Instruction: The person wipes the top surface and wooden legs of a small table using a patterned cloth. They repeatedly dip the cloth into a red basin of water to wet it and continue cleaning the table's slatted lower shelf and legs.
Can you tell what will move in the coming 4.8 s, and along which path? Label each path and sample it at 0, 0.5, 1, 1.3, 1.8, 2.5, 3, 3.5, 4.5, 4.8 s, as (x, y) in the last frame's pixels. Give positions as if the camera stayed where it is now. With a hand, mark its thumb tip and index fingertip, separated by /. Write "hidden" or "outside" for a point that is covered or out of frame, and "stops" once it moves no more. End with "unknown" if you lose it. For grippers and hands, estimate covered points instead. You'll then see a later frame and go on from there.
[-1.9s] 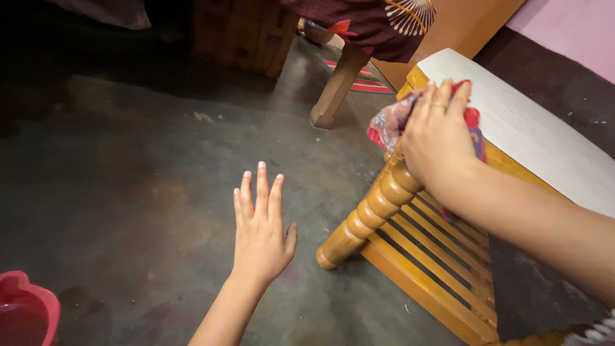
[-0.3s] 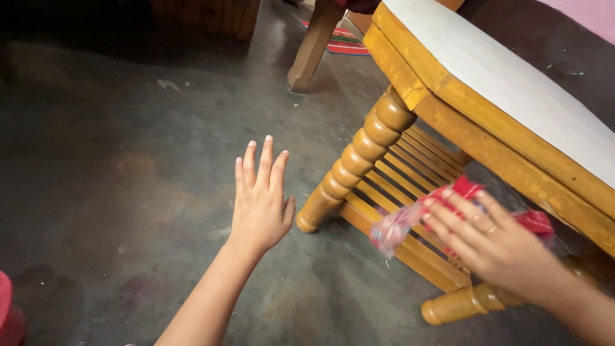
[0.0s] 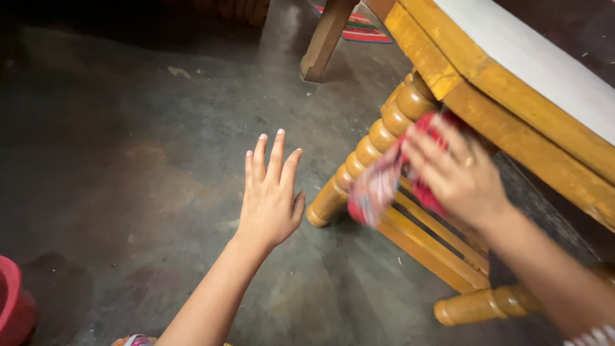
red and purple patterned cloth: (399, 168) (359, 127) (357, 143) (368, 159) (392, 139) (343, 177) (392, 206) (402, 209) (403, 208) (381, 205)
left hand: (301, 195)/(297, 150) (293, 190)/(298, 150) (291, 191)/(295, 155) (292, 190)/(294, 154) (291, 192)/(294, 158) (291, 196)/(292, 172) (319, 215)/(325, 188) (318, 212)/(323, 185) (344, 201)/(340, 188) (343, 205)/(340, 164)
right hand: (419, 170)/(408, 144) (356, 121)/(367, 102) (365, 140)/(363, 131) (385, 163)/(367, 154) (343, 153)/(350, 147) (363, 200)/(345, 179) (416, 199)/(409, 193) (407, 226)/(406, 219) (460, 227)/(454, 239) (437, 247)/(429, 242)

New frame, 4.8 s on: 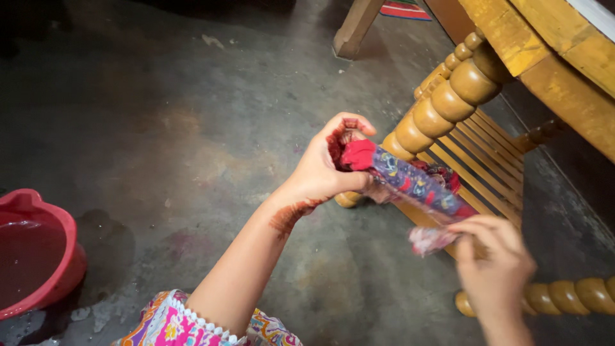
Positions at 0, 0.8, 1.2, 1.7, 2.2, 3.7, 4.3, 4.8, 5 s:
red and purple patterned cloth: (408, 185) (371, 217) (380, 250) (356, 189) (343, 191) (427, 87) (465, 133) (473, 113) (492, 74)
left hand: (369, 180)/(370, 136) (364, 172)/(381, 136) (343, 249)/(361, 181) (339, 195)/(349, 156) (351, 184)/(351, 144) (311, 162)/(320, 115) (331, 159)/(341, 116) (332, 161)/(340, 120) (334, 159)/(343, 120)
right hand: (464, 235)/(456, 229) (399, 244)/(405, 230) (385, 229)/(389, 207) (409, 223)/(425, 203) (362, 253)/(395, 216) (421, 115)/(414, 101) (467, 152)/(454, 144) (432, 118)/(486, 109) (448, 72)/(497, 74)

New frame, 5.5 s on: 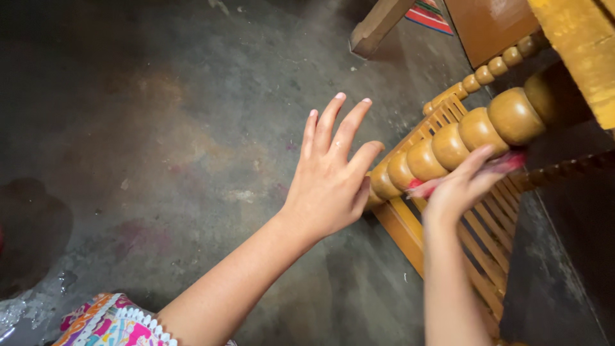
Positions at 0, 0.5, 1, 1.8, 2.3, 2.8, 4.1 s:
red and purple patterned cloth: (495, 165) (436, 124) (428, 174) (388, 188) (408, 212) (389, 198) (406, 166)
left hand: (361, 179)/(375, 148) (361, 172)/(372, 150) (360, 166)/(368, 147) (356, 172)/(364, 151) (352, 165)/(363, 148) (348, 167)/(358, 145) (355, 169)/(358, 148)
right hand: (477, 149)/(493, 147) (395, 142)/(406, 119) (418, 207)/(413, 187) (407, 196)/(410, 178) (448, 208)/(450, 198) (414, 165)/(430, 167) (391, 155)/(444, 186)

